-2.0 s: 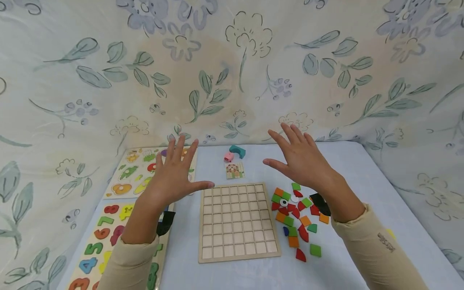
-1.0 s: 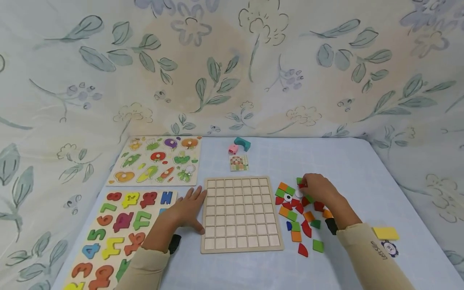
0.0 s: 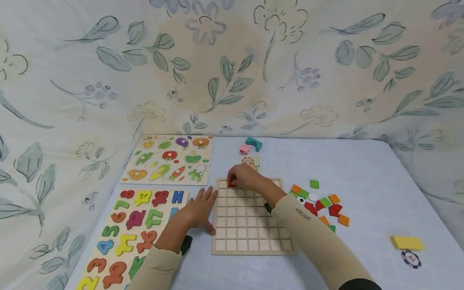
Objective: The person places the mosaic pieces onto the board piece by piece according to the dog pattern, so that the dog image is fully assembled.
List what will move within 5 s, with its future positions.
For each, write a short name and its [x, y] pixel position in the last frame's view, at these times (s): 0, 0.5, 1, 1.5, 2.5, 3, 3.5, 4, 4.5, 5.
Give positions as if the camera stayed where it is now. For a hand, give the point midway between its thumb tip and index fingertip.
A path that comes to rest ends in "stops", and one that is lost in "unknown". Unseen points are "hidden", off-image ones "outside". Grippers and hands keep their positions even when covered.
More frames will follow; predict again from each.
orange square tile: [296, 189] [296, 189] [295, 188] [294, 187] [240, 184] stops
red quarter-circle tile: [292, 204] [292, 204] [292, 204] [292, 204] [292, 204] [292, 204] [292, 204] [291, 202] [292, 201] [257, 180]
right hand: [231, 184] [232, 187] [286, 181] [297, 188] [242, 183] [247, 186] [292, 198] [292, 205] [292, 204] [257, 183]

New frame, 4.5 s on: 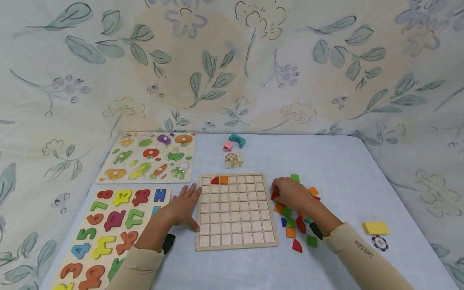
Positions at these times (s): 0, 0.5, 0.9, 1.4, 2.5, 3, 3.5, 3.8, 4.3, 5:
red quarter-circle tile: [275, 194] [241, 176] [233, 180] stops
red quarter-circle tile: [283, 202] [283, 202] [283, 202] [283, 202] [283, 202] [282, 200] [215, 184] [206, 188] stops
right hand: [274, 198] [241, 178] [231, 178] [234, 181] [280, 197] [282, 204] [219, 185] [208, 186] [208, 188] [278, 190]

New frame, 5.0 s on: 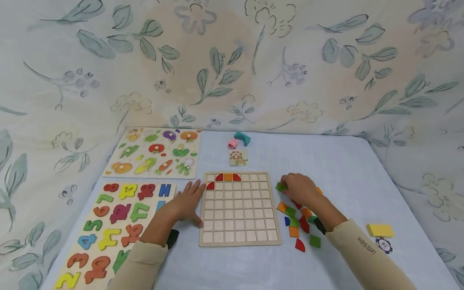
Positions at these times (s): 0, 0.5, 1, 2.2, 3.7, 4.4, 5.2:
green square tile: [281, 187] [263, 179] [207, 194] stops
red quarter-circle tile: [295, 197] [295, 197] [295, 197] [295, 198] [208, 203] stops
right hand: [284, 190] [264, 184] [211, 194] [291, 198] [207, 203] [227, 195] [285, 197]

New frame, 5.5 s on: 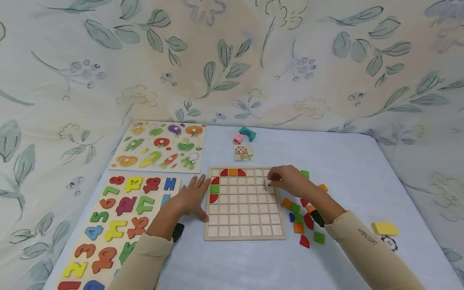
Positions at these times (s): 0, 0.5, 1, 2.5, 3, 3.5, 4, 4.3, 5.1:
round white eye tile: [269, 182] [225, 180] stops
round white eye tile: [305, 187] [305, 187] [305, 187] [247, 180] [243, 181] stops
right hand: [269, 184] [224, 179] [224, 181] [247, 178] [243, 180] [250, 177] [303, 199] [312, 216] [307, 217]

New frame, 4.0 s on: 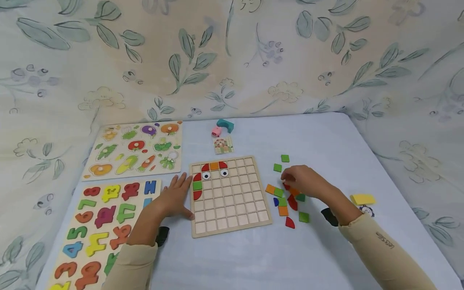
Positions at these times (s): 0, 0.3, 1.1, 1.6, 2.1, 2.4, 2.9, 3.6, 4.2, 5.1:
red triangle tile: [291, 200] [291, 200] [290, 199] [277, 184] [216, 173] stops
red quarter-circle tile: [286, 186] [286, 186] [286, 186] [286, 186] [286, 186] [286, 186] [286, 186] [285, 183] [274, 177] [225, 182]
right hand: [283, 184] [293, 199] [289, 200] [275, 187] [217, 172] [215, 173] [214, 176] [284, 185] [272, 183] [227, 187]

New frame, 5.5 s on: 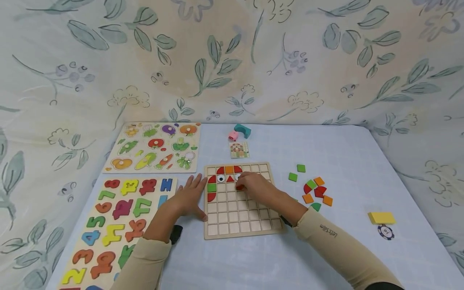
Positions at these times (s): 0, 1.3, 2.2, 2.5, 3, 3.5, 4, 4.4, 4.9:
red quarter-circle tile: [307, 188] [305, 190] [248, 196] [242, 197] stops
right hand: [240, 190] [304, 191] [250, 200] [241, 202] [239, 200] [241, 200] [290, 211] [302, 237] [299, 239]

